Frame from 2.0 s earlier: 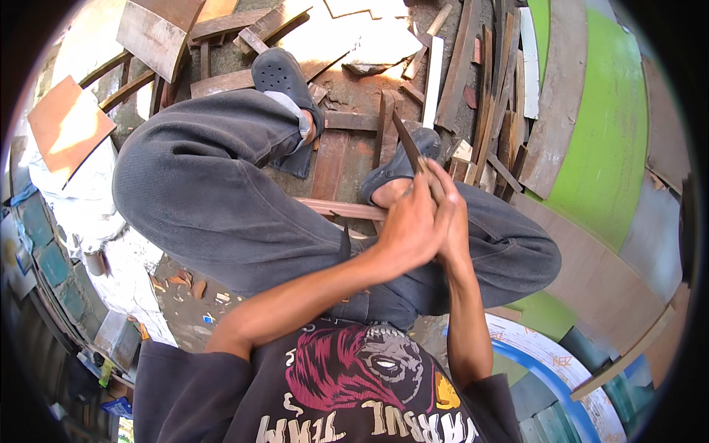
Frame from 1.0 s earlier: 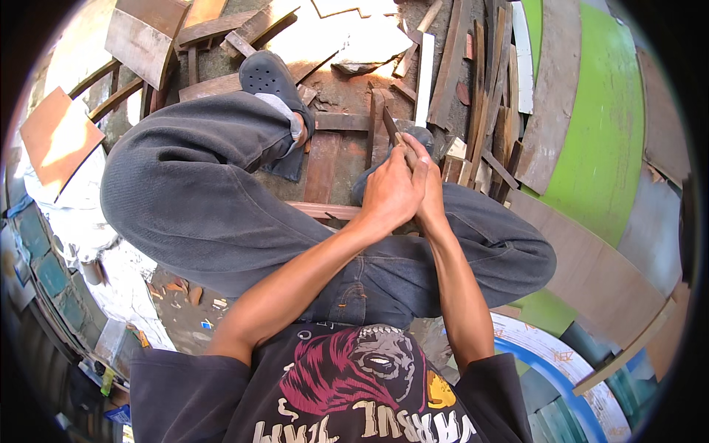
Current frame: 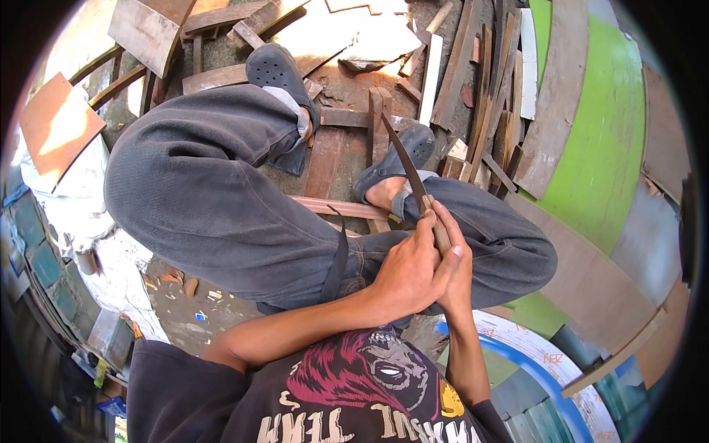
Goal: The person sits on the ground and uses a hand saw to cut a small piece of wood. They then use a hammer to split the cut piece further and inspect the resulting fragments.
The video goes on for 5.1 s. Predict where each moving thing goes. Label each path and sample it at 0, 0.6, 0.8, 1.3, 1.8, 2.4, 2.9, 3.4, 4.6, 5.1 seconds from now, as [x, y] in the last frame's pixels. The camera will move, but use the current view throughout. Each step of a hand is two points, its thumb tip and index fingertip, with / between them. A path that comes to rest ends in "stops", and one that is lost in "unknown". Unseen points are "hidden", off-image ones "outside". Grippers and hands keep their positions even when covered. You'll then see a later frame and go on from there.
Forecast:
hand saw with wooden handle: [419, 190] [404, 149] [411, 152] [422, 183] [414, 163] [423, 182] [411, 148] [424, 161] [429, 173] [436, 156]
brown wooden block with saw cuts: [378, 126] [384, 132] [389, 129] [387, 126] [386, 129] [382, 126] [385, 130] [388, 130] stops
left hand: [458, 252]/[430, 214] [388, 88]/[382, 91] [391, 93]/[384, 90] [388, 98]/[382, 94] [385, 93]/[390, 91] [372, 94]/[386, 91] [378, 100]/[387, 94] [386, 106]/[396, 99] [408, 94]/[394, 91] [411, 100]/[397, 94]
right hand: [429, 234]/[434, 201] [407, 181]/[411, 149] [412, 188]/[416, 154] [431, 236]/[436, 190] [424, 204]/[426, 164] [436, 225]/[436, 190] [421, 189]/[424, 152] [436, 209]/[434, 170] [442, 210]/[441, 174] [458, 194]/[453, 156]

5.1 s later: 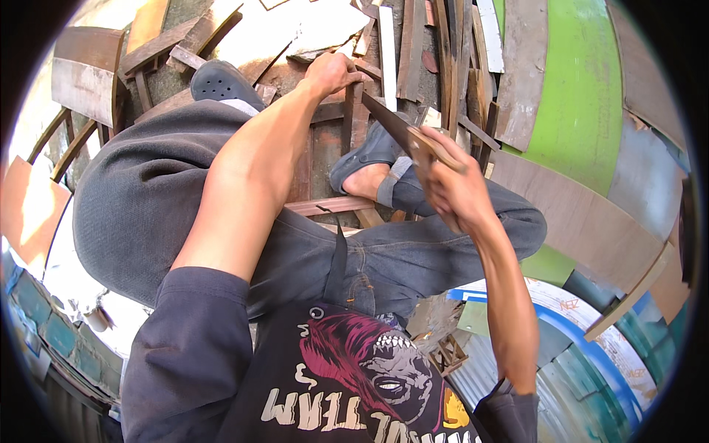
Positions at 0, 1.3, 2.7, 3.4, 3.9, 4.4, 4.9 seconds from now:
hand saw with wooden handle: [404, 135] [401, 150] [392, 125] [385, 122] [404, 159] [402, 141] [472, 237]
right hand: [437, 171]/[423, 130] [421, 189]/[412, 149] [416, 159]/[405, 124] [407, 155]/[395, 125] [431, 206]/[421, 162] [431, 176]/[418, 133] [489, 303]/[498, 248]

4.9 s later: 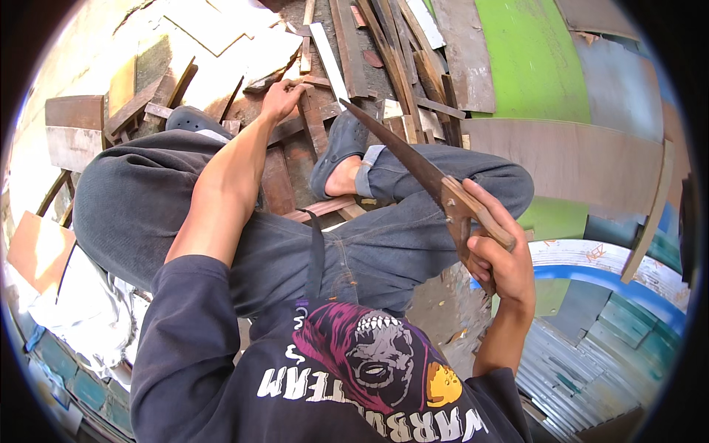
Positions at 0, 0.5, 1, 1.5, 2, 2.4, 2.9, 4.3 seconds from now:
hand saw with wooden handle: [432, 181] [428, 122] [451, 95] [472, 83] [462, 78] [434, 88] [383, 67] [377, 67]
brown wooden block with saw cuts: [312, 122] [319, 123] [386, 107] [391, 128] [384, 102] [325, 81] [276, 132] [277, 142]
claw hammer with wooden handle: [308, 16] [308, 16] [308, 16] [308, 16] [308, 16] [308, 16] [308, 16] [348, 1]
left hand: [309, 87]/[298, 87] [334, 99]/[303, 84] [408, 149]/[420, 118] [380, 150]/[394, 104] [389, 96]/[407, 86] [333, 101]/[315, 70] [293, 141]/[273, 118] [301, 145]/[283, 127]
right hand: [478, 244]/[468, 185] [444, 166]/[446, 131] [403, 157]/[436, 124] [422, 183]/[459, 150] [431, 186]/[462, 140] [424, 114]/[422, 102] [368, 111]/[369, 90] [351, 13]/[363, 17]

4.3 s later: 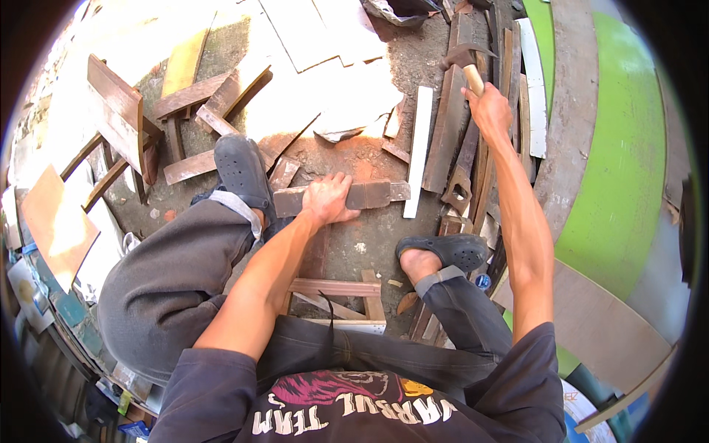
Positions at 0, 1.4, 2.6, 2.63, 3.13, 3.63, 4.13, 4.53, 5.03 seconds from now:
brown wooden block with saw cuts: [332, 198] [345, 188] [342, 182] [346, 183] [368, 199] [343, 191] [339, 195] [350, 192] [346, 191]
claw hammer with wooden handle: [474, 80] [404, 216] [404, 241] [405, 240] [437, 234] [411, 234] [409, 212] [404, 222] [476, 249]
left hand: [354, 212]/[345, 184] [361, 205]/[358, 178] [352, 192]/[358, 160] [353, 194]/[360, 162] [373, 212]/[389, 180] [360, 205]/[356, 169] [349, 208]/[350, 179] stops
right hand: [469, 90]/[479, 98] [392, 220]/[397, 228] [390, 237]/[394, 238] [390, 235]/[395, 237] [426, 217]/[421, 215] [395, 223]/[394, 232] [389, 204]/[395, 208] [388, 221]/[392, 228] [440, 213]/[436, 223]

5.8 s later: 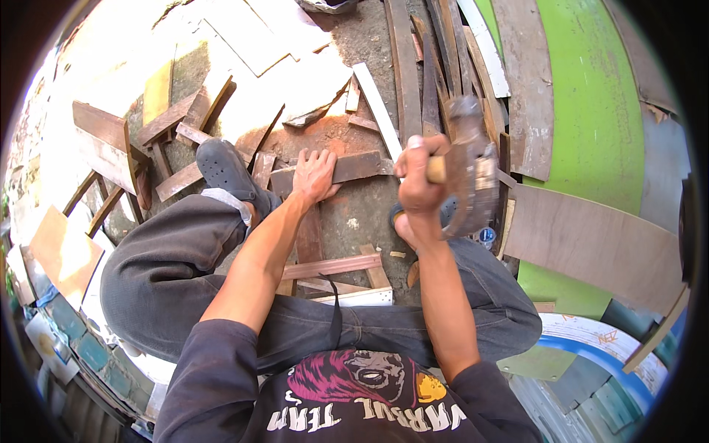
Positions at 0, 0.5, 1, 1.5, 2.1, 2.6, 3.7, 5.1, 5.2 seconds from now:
hand saw with wooden handle: [430, 94] [430, 94] [430, 94] [430, 94] [430, 94] [430, 94] [430, 94] [430, 94] [492, 133]
brown wooden block with saw cuts: [326, 172] [330, 169] [334, 168] [341, 145] [355, 178] [359, 230] [326, 198] [311, 164] [311, 169]
claw hammer with wooden handle: [443, 169] [449, 133] [399, 188] [480, 196] [502, 220] [528, 294] [462, 224] [367, 232] [367, 232]
left hand: [337, 184]/[332, 159] [341, 181]/[335, 158] [347, 177]/[339, 154] [359, 160]/[342, 142] [391, 204]/[356, 154] [387, 257]/[351, 192] [359, 227]/[340, 159] [326, 182]/[320, 141] [327, 185]/[323, 145]
right hand: [403, 145]/[403, 159] [418, 130]/[418, 140] [385, 190]/[389, 197] [449, 179]/[445, 186] [465, 169]/[443, 156] [457, 252]/[454, 172] [427, 182]/[429, 182] [422, 169]/[426, 160] [430, 164]/[433, 152]

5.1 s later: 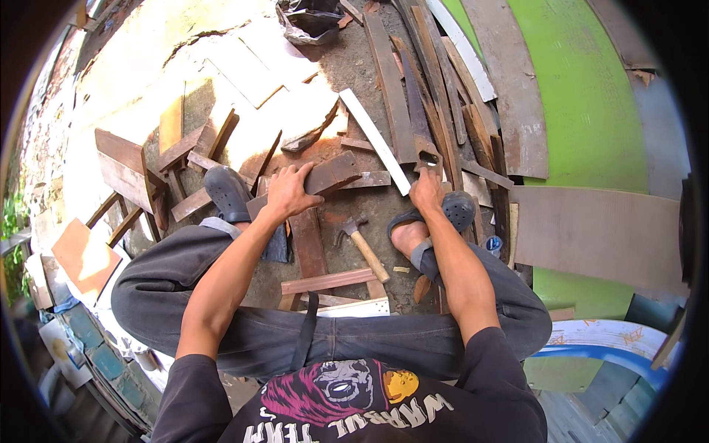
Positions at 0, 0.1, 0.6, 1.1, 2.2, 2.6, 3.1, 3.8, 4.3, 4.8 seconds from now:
hand saw with wooden handle: [419, 122] [419, 115] [407, 88] [374, 157] [412, 221] [396, 225] [434, 261] [329, 67] [352, 72] [364, 117]
brown wooden block with saw cuts: [305, 185] [307, 190] [314, 196] [330, 174] [328, 170] [334, 183] [328, 171] [317, 108] [317, 107] [320, 134]
left hand: [319, 200]/[312, 163] [323, 204]/[317, 167] [327, 204]/[323, 174] [340, 185]/[326, 157] [343, 181]/[330, 151] [348, 193]/[340, 163] [347, 185]/[335, 157] [335, 124]/[322, 108] [335, 135]/[330, 122] [340, 144]/[328, 122]
right hand: [417, 182]/[420, 173] [425, 178]/[427, 165] [424, 170]/[435, 166] [443, 176]/[448, 178] [407, 238]/[412, 234] [393, 257]/[397, 262] [390, 238]/[385, 245] [369, 170]/[372, 182] [368, 168]/[368, 185] [376, 201]/[377, 214]

